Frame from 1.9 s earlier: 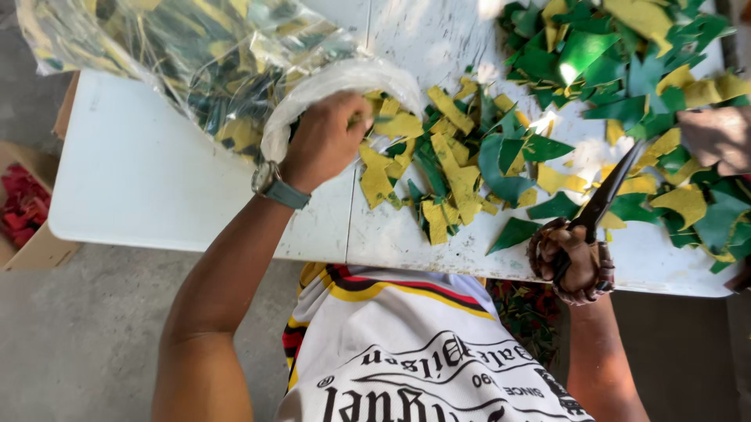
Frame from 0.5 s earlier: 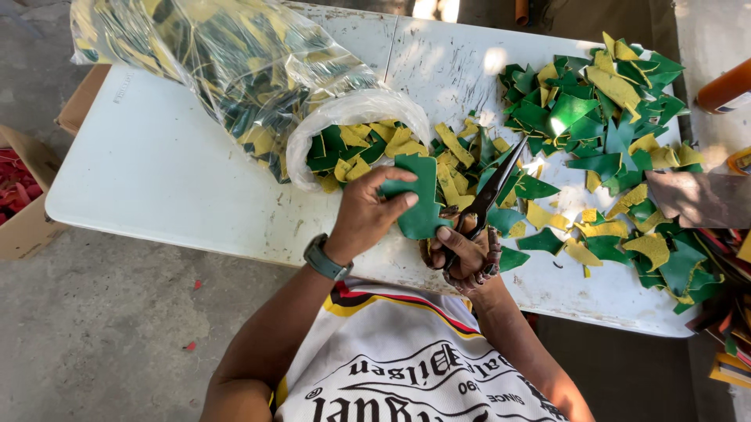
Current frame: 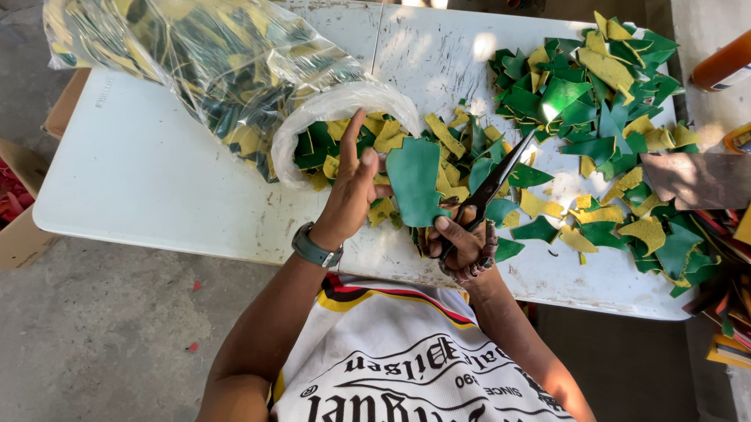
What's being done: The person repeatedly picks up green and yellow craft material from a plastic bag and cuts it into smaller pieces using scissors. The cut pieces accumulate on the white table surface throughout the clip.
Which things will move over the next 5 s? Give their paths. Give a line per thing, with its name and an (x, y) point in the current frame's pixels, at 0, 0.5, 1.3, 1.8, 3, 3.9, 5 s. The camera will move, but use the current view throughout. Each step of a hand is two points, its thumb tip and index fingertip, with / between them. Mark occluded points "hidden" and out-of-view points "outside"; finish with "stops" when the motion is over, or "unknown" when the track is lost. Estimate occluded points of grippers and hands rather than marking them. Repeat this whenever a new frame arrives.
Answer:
large black scissors with wrapped handles: (476, 207) (442, 215) (429, 210) (430, 203) (446, 202) (557, 221) (561, 229)
broad green scrap with notched end: (414, 182) (384, 102) (401, 105) (406, 121) (422, 173) (521, 115) (603, 64)
crescent-shaped green scrap: (483, 191) (483, 191) (483, 191) (483, 191) (483, 191) (483, 191) (475, 162)
left hand: (369, 159)/(360, 116) (396, 144)/(392, 101) (412, 148)/(412, 104) (420, 150)/(422, 112) (431, 190)/(433, 153) (531, 107)/(540, 95) (472, 139)/(466, 132)
right hand: (441, 218)/(440, 226) (427, 232)/(422, 235) (416, 221)/(413, 226) (417, 216)/(411, 218) (421, 211)/(423, 221) (532, 229)/(523, 242) (539, 233)/(530, 245)

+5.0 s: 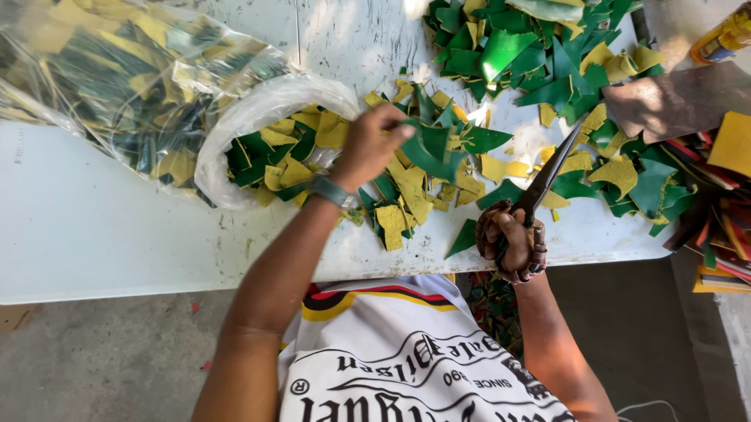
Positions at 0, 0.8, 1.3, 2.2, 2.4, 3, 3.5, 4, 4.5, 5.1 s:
large black scissors with wrapped handles: (527, 206) (521, 204) (526, 201) (522, 209) (465, 201) (447, 151) (456, 172) (394, 213) (395, 206) (391, 206)
crescent-shaped green scrap: (422, 152) (387, 202) (442, 176) stops
tapered green strip: hidden hidden hidden (344, 131) (354, 157) (377, 225) (340, 189) (319, 137) (335, 140) (342, 160)
left hand: (412, 130)/(405, 123) (379, 163)/(381, 159) (369, 120)/(374, 114) (355, 145)/(326, 99) (375, 167)/(352, 126) (379, 239)/(370, 214) (347, 180)/(350, 171) (343, 147)/(335, 106) (351, 153)/(351, 115) (360, 175)/(357, 132)
right hand: (505, 215)/(499, 230) (498, 214)/(496, 226) (504, 214)/(500, 223) (493, 217)/(492, 229) (424, 222)/(432, 215) (402, 189)/(412, 183) (430, 185)/(430, 200) (382, 233)/(380, 232) (382, 226)/(381, 234) (378, 220)/(377, 228)

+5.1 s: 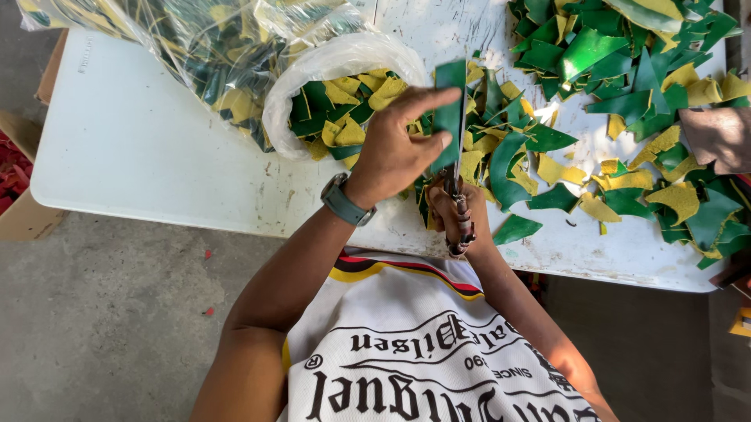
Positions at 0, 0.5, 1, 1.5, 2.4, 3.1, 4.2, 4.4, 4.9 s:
large black scissors with wrapped handles: (454, 182) (460, 183) (543, 202) (627, 208) (548, 191) (607, 213) (593, 204) stops
tapered green strip: (448, 114) (447, 157) (512, 105) (626, 23) (607, 33) stops
left hand: (447, 138)/(459, 93) (446, 173)/(458, 126) (499, 123)/(511, 94) (642, 2)/outside (366, 140)/(358, 109) (362, 170)/(370, 158) (379, 162)/(376, 137) (379, 154)/(378, 139) (374, 145)/(374, 143)
right hand: (439, 192)/(434, 201) (439, 198)/(439, 207) (523, 205)/(513, 221) (598, 216)/(586, 228) (524, 185)/(513, 194) (579, 214)/(567, 218) (564, 210)/(555, 213) stops

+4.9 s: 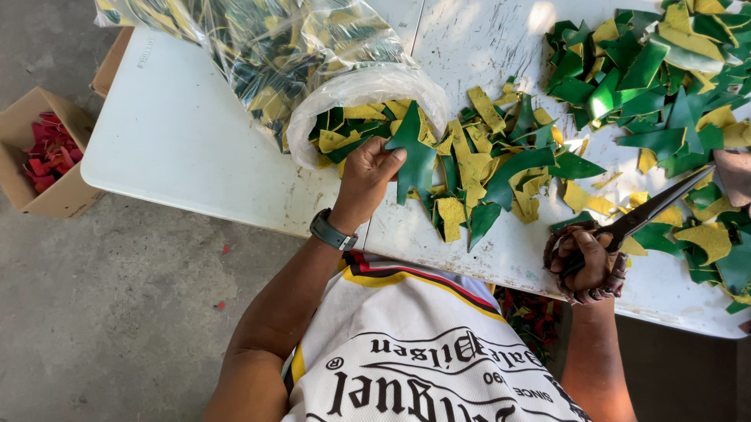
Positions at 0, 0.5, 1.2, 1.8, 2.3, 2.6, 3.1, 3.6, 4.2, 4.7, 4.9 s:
large black scissors with wrapped handles: (616, 232) (483, 224) (458, 215) (463, 208) (472, 203) (468, 213) (478, 203) (474, 217) (619, 236) stops
crescent-shaped green scrap: (508, 170) (508, 170) (508, 170) (508, 170) (508, 170) (508, 170) (508, 170) (508, 170) (508, 170) (511, 174) (543, 141)
pointed star-like green scrap: (412, 156) (437, 138) (452, 125) (460, 150) (466, 167) (457, 180) (434, 168) (463, 154) (643, 20) (634, 54) (634, 54)
left hand: (405, 153)/(405, 152) (435, 158)/(439, 117) (450, 151)/(459, 107) (455, 180)/(466, 138) (460, 189)/(468, 153) (456, 200)/(465, 165) (443, 168)/(426, 144) (454, 159)/(437, 152) outside (530, 159)/(524, 147) (554, 120)/(544, 119)
right hand: (583, 233)/(576, 239) (470, 247)/(463, 249) (442, 229)/(439, 235) (443, 219)/(438, 224) (447, 219)/(444, 229) (447, 217)/(446, 225) (459, 213)/(455, 222) (459, 231)/(452, 248) (596, 242)/(580, 251) stops

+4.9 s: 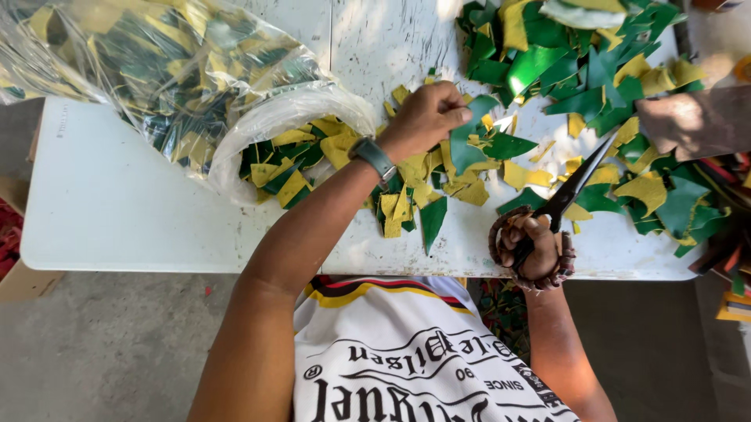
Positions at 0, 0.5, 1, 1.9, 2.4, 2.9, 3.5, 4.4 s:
large black scissors with wrapped handles: (553, 209) (542, 205) (542, 205) (543, 204) (542, 205) (545, 205) (448, 185) (441, 173)
crescent-shaped green scrap: (462, 135) (383, 119) (368, 166) (286, 109) (347, 26) (333, 47) stops
small green scrap with yellow back: hidden hidden hidden hidden hidden hidden (387, 197) (376, 186)
left hand: (467, 113)/(459, 113) (375, 112)/(367, 91) (366, 169)/(371, 158) (280, 107)/(274, 84) (348, 41)/(334, 5) (350, 173)/(332, 140) (392, 223)/(368, 169) (358, 195)/(337, 156)
right hand: (532, 220)/(520, 235) (522, 217)/(512, 226) (521, 216)/(512, 225) (522, 217)/(514, 224) (520, 215)/(511, 222) (523, 215)/(515, 221) (421, 213)/(423, 197) (396, 214)/(402, 186)

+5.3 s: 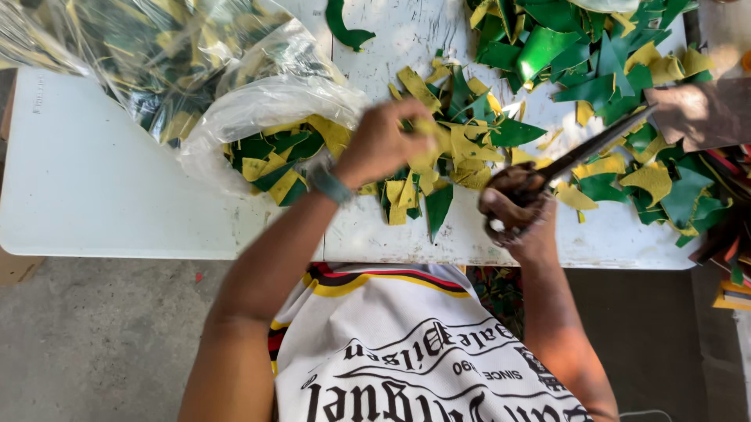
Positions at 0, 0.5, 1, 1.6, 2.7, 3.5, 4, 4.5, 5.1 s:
large black scissors with wrapped handles: (542, 178) (579, 197) (579, 197) (577, 198) (455, 200) (424, 190) (424, 187) (421, 188) (429, 190)
small green scrap with yellow back: (422, 138) (289, 2) stops
long jagged green scrap: hidden hidden hidden (401, 108) (376, 106) (389, 120) (397, 133) (402, 159) (401, 182)
left hand: (433, 142)/(425, 131) (404, 141)/(412, 116) (414, 148)/(422, 145) (397, 121)/(395, 96) (385, 114)/(381, 79) (397, 136)/(395, 96) (405, 150)/(402, 110) (403, 161)/(406, 122) (409, 182)/(410, 142)
right hand: (485, 194)/(499, 193) (526, 209)/(532, 207) (524, 209)/(531, 206) (524, 209)/(528, 208) (444, 220)/(434, 216) (411, 206)/(410, 209) (410, 202)/(406, 205) (404, 198)/(405, 211) (410, 208)/(411, 215)

